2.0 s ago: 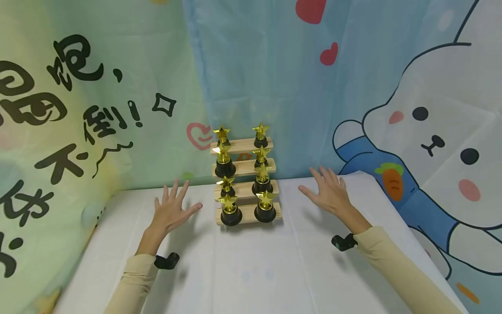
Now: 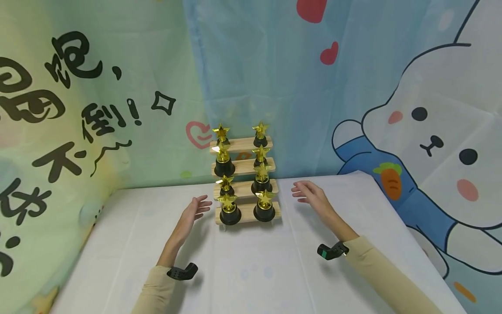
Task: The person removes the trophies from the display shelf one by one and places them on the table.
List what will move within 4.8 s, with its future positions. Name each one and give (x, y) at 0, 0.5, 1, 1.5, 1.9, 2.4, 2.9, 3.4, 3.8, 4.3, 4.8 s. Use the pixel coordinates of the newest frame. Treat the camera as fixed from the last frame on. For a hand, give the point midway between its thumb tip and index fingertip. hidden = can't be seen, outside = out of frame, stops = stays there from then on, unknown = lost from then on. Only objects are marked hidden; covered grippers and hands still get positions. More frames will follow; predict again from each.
large gold star trophy with black base: (264, 208) (264, 208) (264, 208) (264, 208) (264, 208) (261, 211) (246, 226) (232, 243) (225, 250) (223, 255) (224, 258)
left hand: (214, 195) (223, 202) (231, 211) stops
right hand: (304, 181) (295, 185) (281, 192) (276, 193) (276, 193) (275, 196) (259, 209) (243, 224) (235, 232) (233, 238) (234, 244)

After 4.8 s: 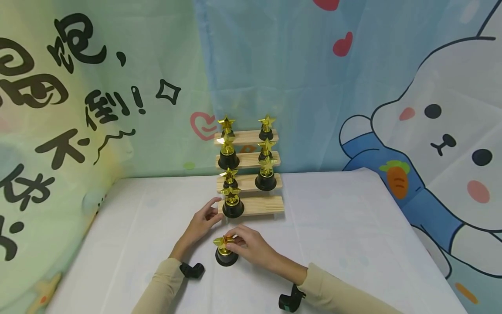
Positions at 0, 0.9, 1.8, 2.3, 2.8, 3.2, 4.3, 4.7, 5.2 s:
right hand: (236, 238) (236, 240) (239, 242) (250, 229) (253, 211) (254, 194) (245, 188) stops

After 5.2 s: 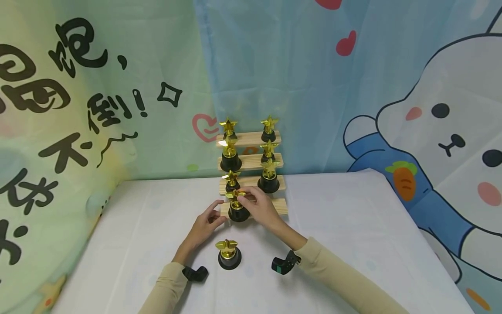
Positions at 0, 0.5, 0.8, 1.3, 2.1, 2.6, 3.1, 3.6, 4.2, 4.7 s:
large gold star trophy with black base: (238, 208) (243, 211) (246, 215) (252, 227) (258, 244) (260, 247) (264, 249) stops
right hand: (249, 192) (254, 195) (257, 200) (263, 211) (271, 229) (273, 234) (276, 236) (277, 236) (293, 188) (288, 161)

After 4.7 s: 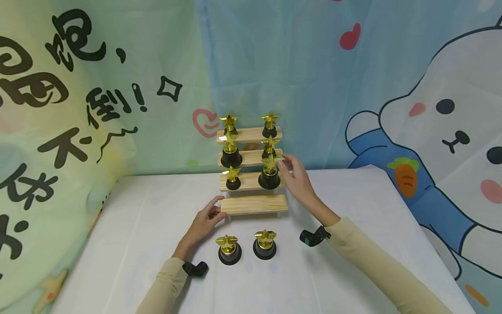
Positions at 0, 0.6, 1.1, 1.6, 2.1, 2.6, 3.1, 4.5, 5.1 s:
large gold star trophy with black base: (269, 174) (269, 174) (269, 174) (273, 182) (278, 195) (290, 213) (294, 225) (295, 245) (296, 245)
right hand: (289, 158) (282, 158) (283, 159) (285, 167) (293, 179) (304, 196) (308, 209) (309, 231) (312, 226)

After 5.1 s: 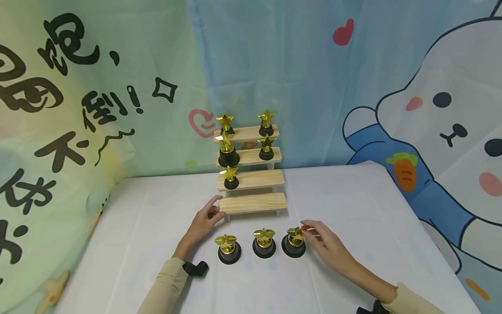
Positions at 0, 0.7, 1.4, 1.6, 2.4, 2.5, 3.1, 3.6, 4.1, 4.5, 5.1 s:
small gold star trophy with black base: (231, 178) (231, 178) (231, 178) (231, 178) (233, 178) (234, 179) (244, 188) (257, 198) (276, 206) (298, 212) (328, 220)
right hand: (310, 224) (292, 182) (252, 168) (246, 166) (246, 171) (247, 172) (261, 179) (274, 189) (293, 197) (314, 203) (344, 210)

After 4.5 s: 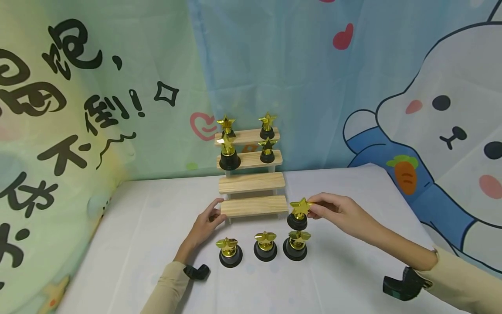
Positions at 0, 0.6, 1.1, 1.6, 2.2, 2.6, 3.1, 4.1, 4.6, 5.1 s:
small gold star trophy with black base: (299, 215) (329, 222) (330, 235) (325, 248) stops
right hand: (315, 205) (345, 212) (344, 224) (338, 237) (339, 240) (339, 239) (345, 227) (318, 161) (288, 139) (281, 141)

